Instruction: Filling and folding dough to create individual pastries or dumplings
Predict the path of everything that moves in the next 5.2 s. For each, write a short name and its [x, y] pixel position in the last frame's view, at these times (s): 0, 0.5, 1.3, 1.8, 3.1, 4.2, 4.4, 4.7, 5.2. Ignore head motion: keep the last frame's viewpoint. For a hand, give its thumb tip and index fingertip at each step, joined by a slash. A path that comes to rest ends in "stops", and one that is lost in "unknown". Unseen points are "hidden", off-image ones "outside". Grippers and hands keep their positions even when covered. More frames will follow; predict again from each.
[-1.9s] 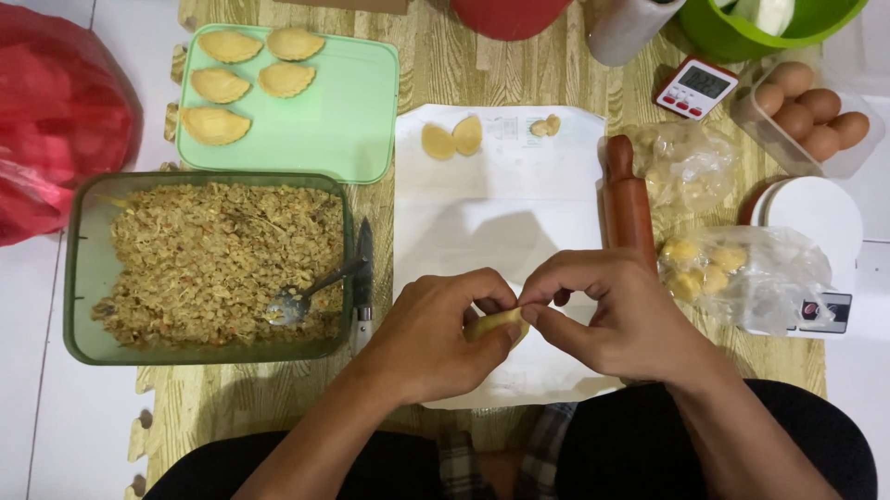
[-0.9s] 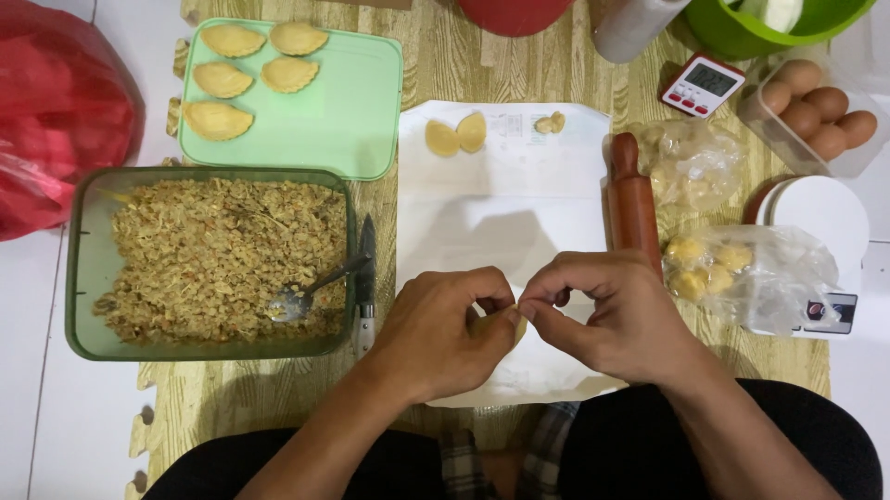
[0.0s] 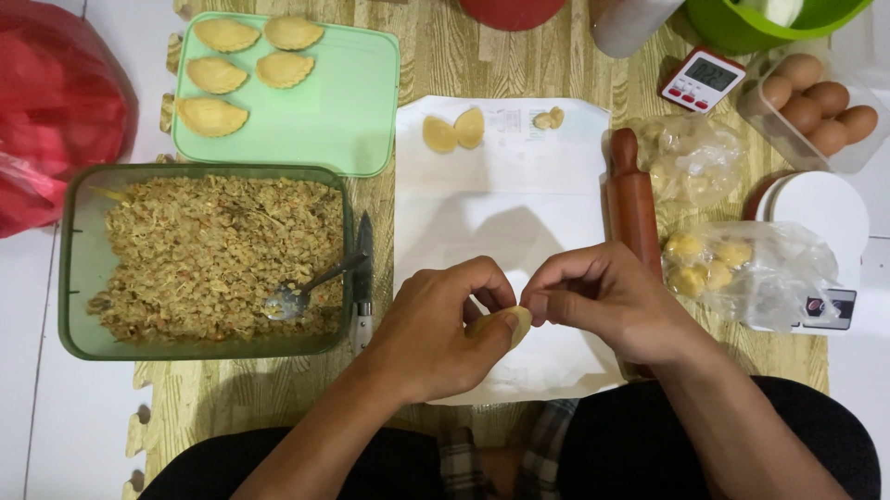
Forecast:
yellow half-moon filled pastry: [516, 322] [512, 320] [515, 326] [515, 322] [514, 310] [509, 298] [511, 307] stops
left hand: [508, 329]/[508, 317] [504, 323]/[505, 315] [503, 315]/[508, 314] [508, 317]/[506, 317] [507, 310]/[510, 304] [501, 296]/[505, 290] [505, 296]/[512, 285] [509, 308]/[515, 298] [511, 317]/[511, 312]

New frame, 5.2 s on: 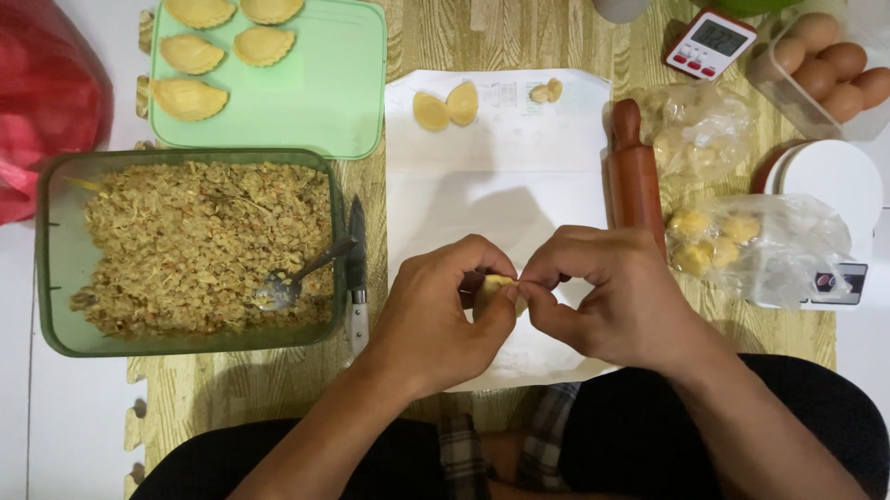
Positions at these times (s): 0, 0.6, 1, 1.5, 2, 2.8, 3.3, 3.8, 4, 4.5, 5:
yellow half-moon filled pastry: [501, 292] [492, 279] [496, 282] [498, 291] [490, 279] [495, 283] [491, 285] [487, 277] [494, 281] [490, 285] [482, 278]
left hand: [506, 299]/[507, 294] [498, 282]/[501, 274] [515, 291]/[512, 280] [505, 299]/[513, 295] [500, 283]/[499, 272] [510, 283]/[511, 281] [509, 288]/[509, 285] [503, 279]/[504, 274] [498, 282]/[509, 265] [511, 287]/[509, 288] [507, 280]/[503, 278]
right hand: [534, 302]/[525, 297] [527, 285]/[520, 275] [531, 290]/[519, 279] [534, 303]/[523, 297] [535, 287]/[524, 276] [531, 289]/[517, 282] [536, 291]/[528, 287] [532, 291]/[521, 275] [535, 288]/[526, 277] [540, 295]/[525, 288] [533, 290]/[526, 280]

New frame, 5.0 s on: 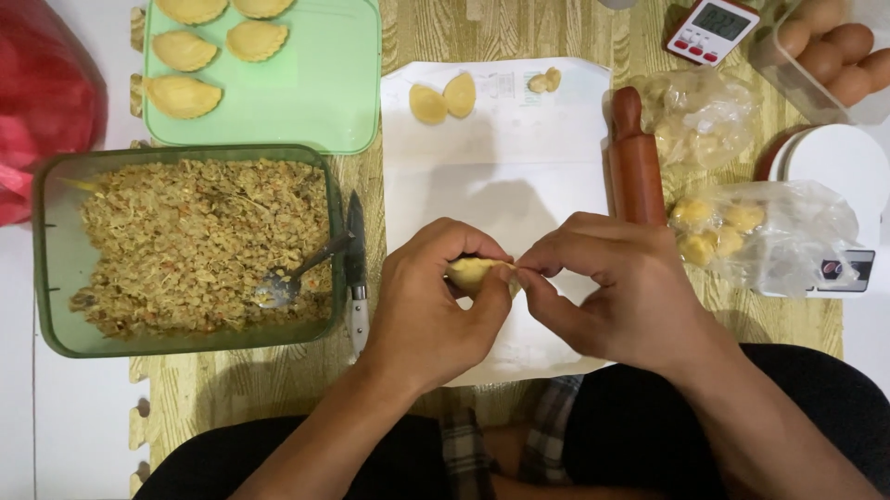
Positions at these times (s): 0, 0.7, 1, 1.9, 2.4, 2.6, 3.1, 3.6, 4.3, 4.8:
yellow half-moon filled pastry: [478, 274] [485, 272] [482, 273] [491, 273] [497, 261] [504, 262] [502, 282] [491, 289] stops
left hand: [503, 276]/[499, 273] [508, 286]/[513, 258] [509, 285]/[510, 271] [512, 293]/[518, 259] [522, 285]/[504, 218] [524, 292]/[507, 214] [508, 288]/[517, 271] [512, 297]/[516, 286] [515, 294]/[518, 286] [503, 286]/[505, 274]
right hand: [531, 285]/[523, 275] [533, 281]/[521, 271] [534, 284]/[520, 273] [542, 278]/[530, 275] [523, 300]/[522, 260] [531, 297]/[530, 256] [533, 306]/[529, 283] [542, 298]/[524, 284] [536, 294]/[526, 281] [540, 283]/[529, 278]

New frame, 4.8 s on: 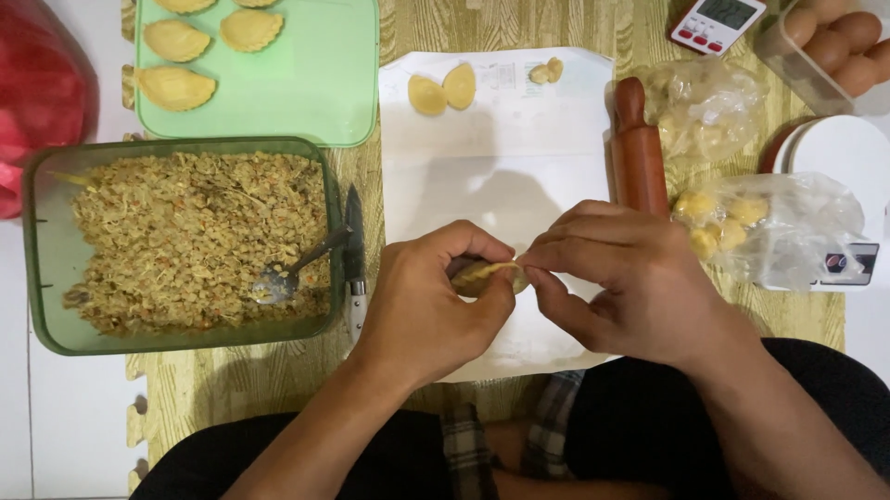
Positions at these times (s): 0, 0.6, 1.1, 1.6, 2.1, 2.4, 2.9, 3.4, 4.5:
left hand: [502, 280]/[504, 268] [512, 293]/[523, 266] [516, 294]/[521, 282] [510, 282]/[511, 275] [510, 271]/[512, 265] [524, 281]/[521, 264] [514, 286]/[518, 278] [505, 273]/[507, 265] [515, 286]/[519, 277]
right hand: [540, 276]/[528, 271] [535, 281]/[527, 268] [545, 296]/[530, 279] [537, 282]/[535, 278] [534, 279]/[532, 254] [540, 284]/[529, 262] [537, 293]/[531, 279] [554, 281]/[535, 266] [549, 286]/[531, 277]

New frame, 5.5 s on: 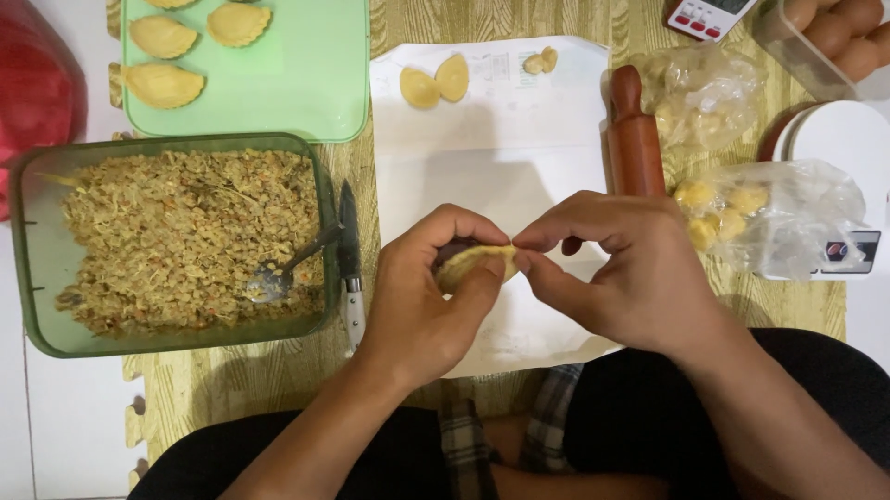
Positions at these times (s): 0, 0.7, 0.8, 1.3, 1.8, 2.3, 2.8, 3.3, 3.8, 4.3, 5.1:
yellow half-moon filled pastry: [476, 265] [485, 273] [485, 274] [479, 273] [470, 264] [467, 261] [466, 255] [463, 260] [463, 258] [473, 252] [522, 220]
left hand: [493, 270]/[506, 252] [508, 270]/[507, 266] [504, 273]/[506, 267] [507, 271]/[506, 273] [499, 262]/[502, 251] [503, 260]/[507, 254] [494, 245]/[493, 233] [500, 248]/[495, 240] [501, 246]/[496, 239] [448, 233]/[489, 216] [481, 243]/[489, 222]
right hand: [528, 264]/[517, 246] [541, 267]/[522, 257] [543, 273]/[527, 267] [526, 273]/[525, 271] [519, 268]/[511, 256] [522, 265]/[512, 264] [530, 256]/[516, 238] [505, 258]/[504, 258] [501, 253]/[509, 257] [520, 243]/[515, 242] [526, 235]/[510, 205]

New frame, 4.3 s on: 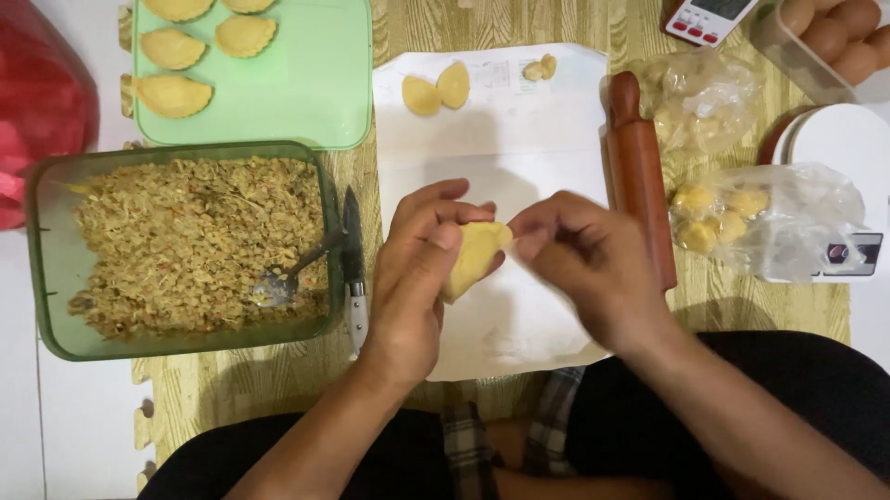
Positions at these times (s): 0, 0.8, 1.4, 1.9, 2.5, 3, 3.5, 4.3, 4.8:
yellow half-moon filled pastry: [476, 256] [525, 225] [525, 228] [514, 250] [504, 259] [499, 272] [496, 274] [524, 223] [524, 222]
left hand: [451, 237]/[491, 221] [484, 247]/[492, 227] [478, 248]/[483, 215] [489, 250]/[488, 247] [484, 248]/[487, 239] [486, 249]/[489, 246] [485, 245]/[490, 227] [479, 248]/[487, 241] [487, 258]/[494, 257]
right hand: [523, 248]/[518, 247] [528, 240]/[512, 210] [532, 238]/[514, 207] [513, 271]/[492, 231] [495, 284]/[475, 247] [491, 286]/[481, 260] [495, 293]/[481, 262] [530, 239]/[522, 208] [529, 236]/[521, 202]

